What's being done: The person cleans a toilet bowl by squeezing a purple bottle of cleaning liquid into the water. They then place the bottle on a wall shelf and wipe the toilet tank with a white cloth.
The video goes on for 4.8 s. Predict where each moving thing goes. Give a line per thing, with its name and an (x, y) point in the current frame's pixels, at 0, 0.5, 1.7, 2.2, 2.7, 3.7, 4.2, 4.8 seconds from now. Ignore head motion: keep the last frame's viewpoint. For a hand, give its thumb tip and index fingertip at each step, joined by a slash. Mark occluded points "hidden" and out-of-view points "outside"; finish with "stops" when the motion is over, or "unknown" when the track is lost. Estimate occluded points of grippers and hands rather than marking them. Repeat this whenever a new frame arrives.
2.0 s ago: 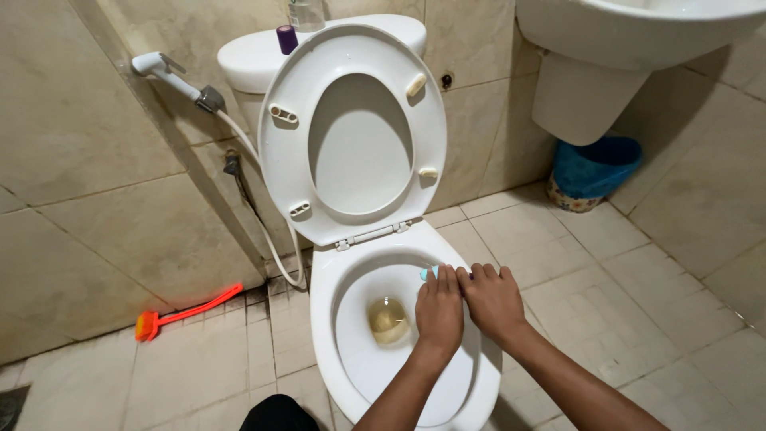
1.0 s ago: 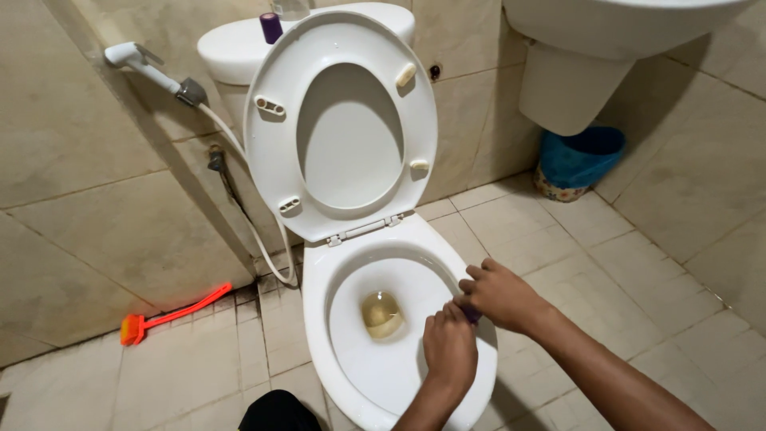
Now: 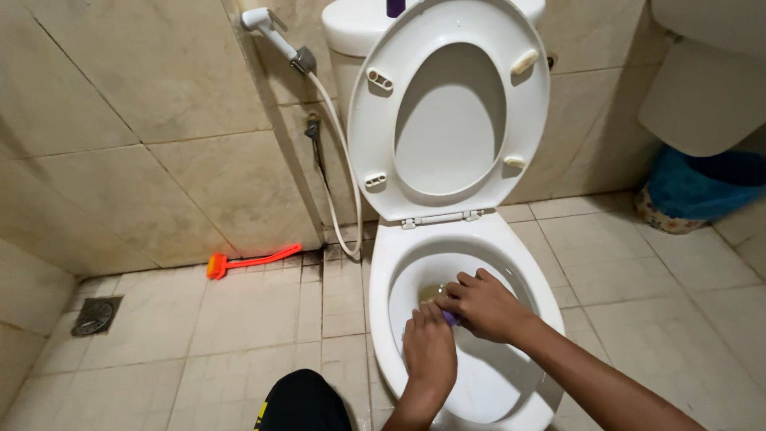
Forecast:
purple cleaner bottle with light blue nozzle: (450, 317) (440, 292) (477, 277) (459, 274) (441, 282) (483, 277) (487, 283) (439, 282)
left hand: (438, 329)/(430, 307) (428, 304)/(425, 270) (480, 311)/(469, 270) (464, 312)/(452, 268) (450, 316)/(433, 278) (474, 312)/(473, 270) (480, 318)/(479, 276) (438, 313)/(430, 274)
right hand: (458, 320)/(440, 303) (452, 297)/(439, 274) (481, 285)/(480, 265) (464, 281)/(462, 261) (447, 291)/(442, 271) (488, 286)/(485, 264) (492, 292)/(491, 272) (446, 293)/(441, 269)

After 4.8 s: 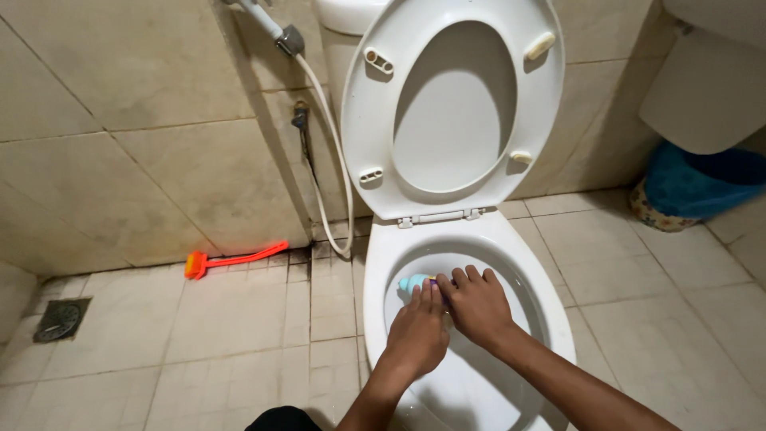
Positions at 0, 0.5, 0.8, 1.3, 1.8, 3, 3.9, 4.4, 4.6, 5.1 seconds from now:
purple cleaner bottle with light blue nozzle: (440, 292) (439, 294) (467, 291) (497, 294) (464, 300) (520, 300) (502, 269) (492, 271) (490, 279) (487, 313)
left hand: (439, 326)/(431, 284) (441, 333)/(429, 286) (469, 333)/(461, 283) (490, 342)/(487, 290) (462, 336)/(455, 294) (516, 355)/(512, 295) (511, 316)/(492, 264) (499, 321)/(485, 268) (497, 325)/(480, 275) (510, 352)/(477, 316)
right hand: (448, 304)/(443, 279) (448, 305)/(441, 281) (473, 298)/(471, 274) (503, 308)/(503, 285) (472, 311)/(466, 286) (525, 315)/(527, 288) (508, 276)/(503, 258) (501, 279)/(492, 261) (498, 284)/(485, 266) (498, 315)/(481, 305)

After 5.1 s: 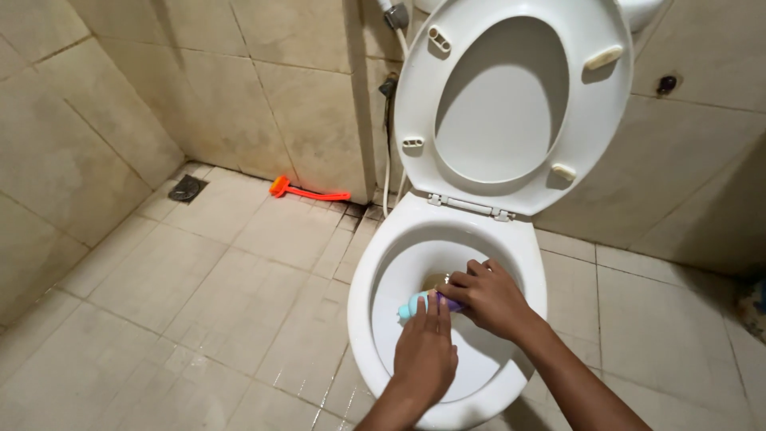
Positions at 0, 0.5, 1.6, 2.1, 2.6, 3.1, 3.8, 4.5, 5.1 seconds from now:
purple cleaner bottle with light blue nozzle: (446, 302) (437, 307) (428, 297) (428, 305) (423, 312) (418, 305) (438, 269) (443, 272) (420, 298)
left hand: (453, 347)/(438, 301) (453, 352)/(436, 308) (457, 349)/(425, 296) (461, 357)/(425, 303) (459, 365)/(421, 312) (448, 357)/(415, 303) (444, 322)/(432, 263) (446, 321)/(435, 269) (435, 350)/(412, 299)
right hand: (455, 307)/(442, 291) (445, 310)/(432, 296) (438, 305)/(423, 284) (439, 315)/(420, 292) (438, 321)/(413, 302) (431, 315)/(411, 292) (443, 289)/(439, 256) (449, 290)/(443, 259) (428, 308)/(415, 288)

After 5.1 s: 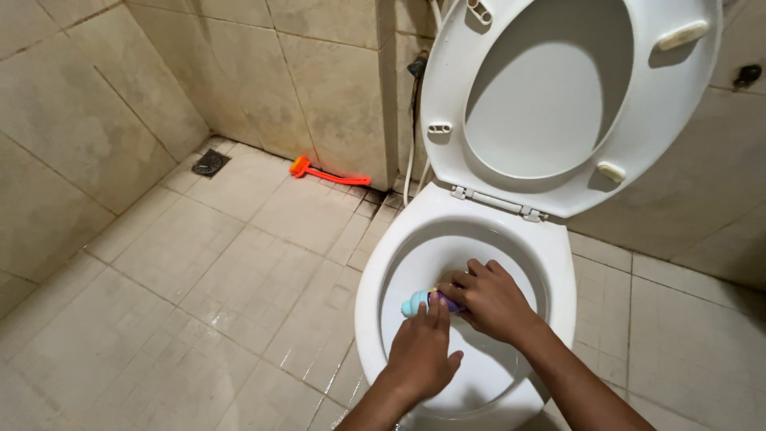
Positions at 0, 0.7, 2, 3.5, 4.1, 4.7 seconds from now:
purple cleaner bottle with light blue nozzle: (446, 300) (464, 277) (485, 273) (521, 388) (489, 384) (504, 365)
left hand: (459, 357)/(438, 300) (473, 332)/(456, 275) (475, 325)/(477, 267) outside/(516, 379) outside/(484, 377) (482, 420)/(497, 355)
right hand: (455, 312)/(442, 290) (469, 289)/(461, 264) (485, 286)/(488, 260) (535, 403)/(525, 372) (496, 395)/(491, 368) (510, 379)/(511, 354)

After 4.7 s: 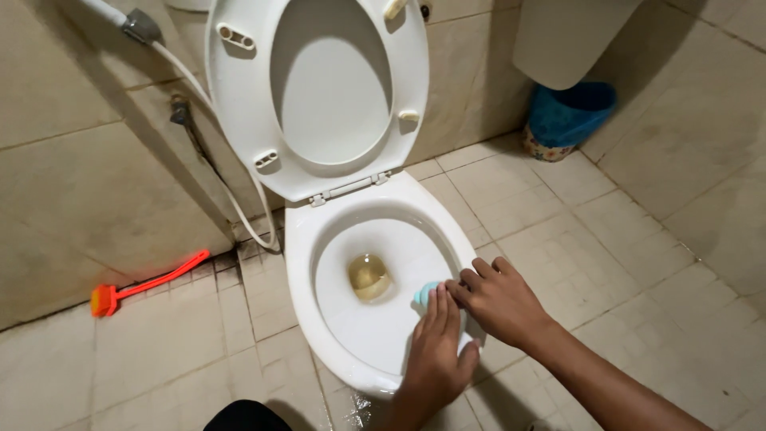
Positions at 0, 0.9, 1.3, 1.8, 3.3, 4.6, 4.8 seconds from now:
purple cleaner bottle with light blue nozzle: (456, 296) (445, 236) (466, 243) (514, 263) (384, 239) (426, 250) (454, 257)
left hand: (474, 344)/(448, 293) (450, 289)/(436, 233) (470, 298)/(457, 242) (513, 316)/(507, 258) (390, 288)/(376, 240) (429, 301)/(417, 248) (452, 309)/(444, 255)
right hand: (467, 301)/(454, 284) (456, 245)/(443, 225) (478, 254)/(467, 231) (525, 271)/(518, 250) (396, 249)/(383, 228) (440, 260)/(428, 239) (466, 269)/(457, 244)

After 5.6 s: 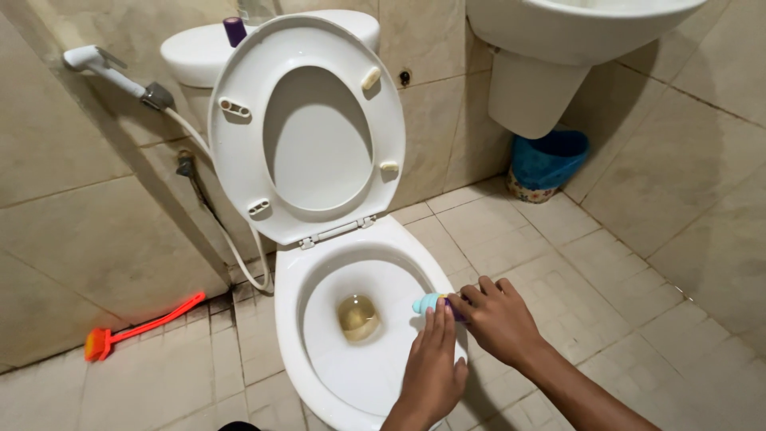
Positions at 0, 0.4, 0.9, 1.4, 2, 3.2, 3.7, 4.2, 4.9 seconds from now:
purple cleaner bottle with light blue nozzle: (455, 308) (435, 322) (391, 331) (393, 301) (443, 284) (371, 302) (374, 317) (426, 287) (463, 321)
left hand: (462, 363)/(445, 308) (449, 376)/(427, 323) (410, 378)/(382, 331) (406, 346)/(384, 299) (451, 330)/(435, 280) (386, 348)/(363, 301) (392, 362)/(365, 316) (436, 334)/(417, 285) (480, 367)/(454, 319)
right hand: (465, 317)/(453, 296) (442, 331)/(433, 311) (399, 340)/(389, 321) (400, 309)/(392, 288) (451, 294)/(443, 271) (379, 309)/(368, 291) (381, 327)/(370, 306) (436, 297)/(426, 274) (471, 324)/(456, 309)

